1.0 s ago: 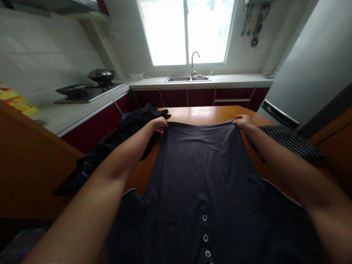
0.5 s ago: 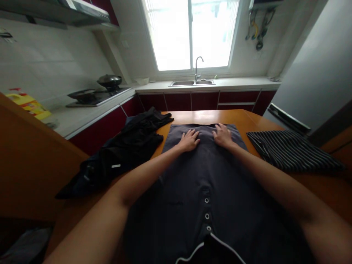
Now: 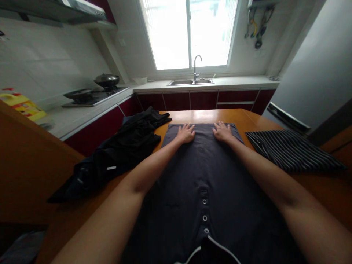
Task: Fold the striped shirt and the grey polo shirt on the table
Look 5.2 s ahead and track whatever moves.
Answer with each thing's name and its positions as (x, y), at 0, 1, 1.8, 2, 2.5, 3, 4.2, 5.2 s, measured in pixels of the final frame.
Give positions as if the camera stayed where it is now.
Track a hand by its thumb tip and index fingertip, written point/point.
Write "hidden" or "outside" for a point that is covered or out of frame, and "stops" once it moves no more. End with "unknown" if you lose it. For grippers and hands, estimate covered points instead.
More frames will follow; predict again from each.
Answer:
grey polo shirt: (204, 177) (204, 172) (207, 187) (206, 187) (212, 211) (208, 202) (210, 208) (209, 184)
left hand: (195, 132)/(194, 126) (179, 144)/(178, 137) (197, 229)/(207, 208) (196, 231)/(207, 209) outside/(193, 251) (193, 245)/(200, 229) unknown
right hand: (212, 130)/(214, 125) (230, 143)/(230, 137) (224, 224)/(217, 197) (246, 219)/(240, 195) outside (229, 260)/(216, 249) outside (298, 202)/(298, 190)

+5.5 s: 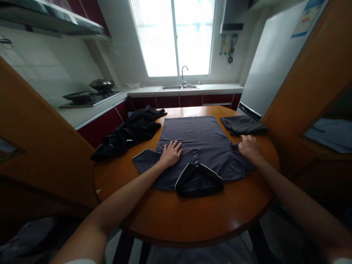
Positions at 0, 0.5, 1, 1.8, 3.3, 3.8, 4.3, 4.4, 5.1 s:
grey polo shirt: (195, 145) (194, 148) (195, 151) (194, 156) (194, 148) (196, 148) stops
left hand: (182, 150)/(181, 144) (188, 140)/(187, 134) (191, 127)/(190, 124) (175, 121)/(174, 118) (148, 151)/(147, 153) (163, 140)/(161, 142) (162, 149)/(159, 151) (161, 147)/(161, 146) (166, 148)/(165, 142)
right hand: (242, 145)/(243, 140) (196, 139)/(196, 134) (198, 127)/(199, 123) (203, 119)/(206, 116) (176, 145)/(172, 145) (174, 146)/(173, 143) (175, 148)/(172, 144) (177, 150)/(174, 148) (173, 155)/(170, 149)

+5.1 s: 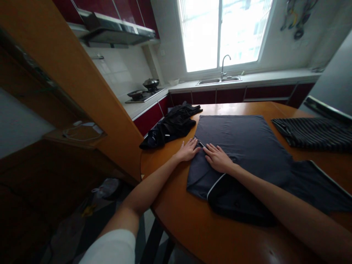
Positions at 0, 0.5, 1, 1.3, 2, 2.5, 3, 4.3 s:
left hand: (200, 147)/(198, 140) (194, 145)/(195, 138) (201, 158)/(204, 147) (198, 179)/(205, 167) (198, 156)/(201, 147) (200, 140)/(203, 135) (201, 139)/(200, 134) (193, 142)/(192, 136)

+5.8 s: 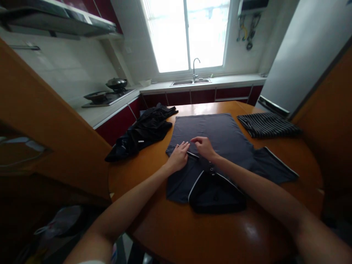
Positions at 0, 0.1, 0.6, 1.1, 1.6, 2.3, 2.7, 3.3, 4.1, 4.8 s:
left hand: (187, 153)/(191, 144) (192, 155)/(193, 147) (206, 167)/(212, 158) (205, 166)/(211, 157) (243, 189)/(253, 176) (252, 224)/(271, 209) (249, 170)/(255, 163) (237, 158)/(237, 149) (244, 165)/(247, 162) (243, 180)/(251, 182)
right hand: (196, 143)/(190, 141) (204, 136)/(197, 134) (259, 141)/(259, 140) (271, 164)/(276, 160) (284, 161)/(284, 161) (281, 165)/(289, 166) (277, 149)/(277, 148) (257, 146)/(250, 143) (252, 137)/(251, 139) (252, 141)/(254, 147)

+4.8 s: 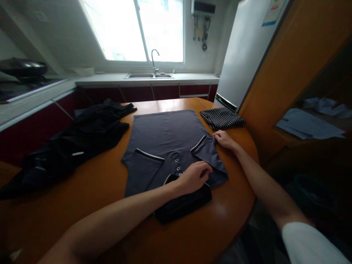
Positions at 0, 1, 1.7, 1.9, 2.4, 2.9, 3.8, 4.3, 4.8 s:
left hand: (207, 174)/(213, 174) (189, 154)/(195, 156) (188, 154)/(196, 153) (189, 154)/(197, 153) (189, 154)/(197, 153) (190, 154)/(197, 154) (197, 157)/(201, 153) (195, 155)/(200, 150) (182, 137)/(186, 137)
right hand: (212, 135)/(215, 140) (212, 132)/(211, 138) (207, 142)/(202, 137) (207, 163)/(200, 152) (225, 181)/(220, 179) (224, 184)/(224, 185) (210, 150)/(206, 141) (206, 154)/(201, 144) (196, 140)/(197, 131)

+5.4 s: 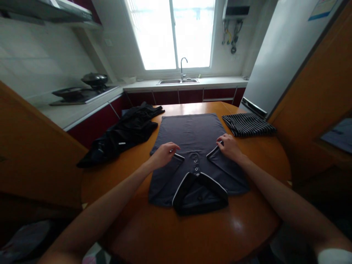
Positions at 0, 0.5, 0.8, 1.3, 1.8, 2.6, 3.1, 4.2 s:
left hand: (177, 149)/(181, 150) (174, 153)/(179, 155) (173, 152)/(178, 153) (172, 152)/(177, 153) (173, 153)/(178, 150) (179, 159)/(177, 148) (180, 160)/(178, 149) (181, 163)/(185, 154)
right hand: (216, 142)/(216, 141) (204, 154)/(207, 150) (220, 140)/(222, 141) (219, 142)/(221, 142) (213, 141)/(214, 135) (207, 147)/(210, 139) (205, 154)/(206, 141) (221, 141)/(222, 141)

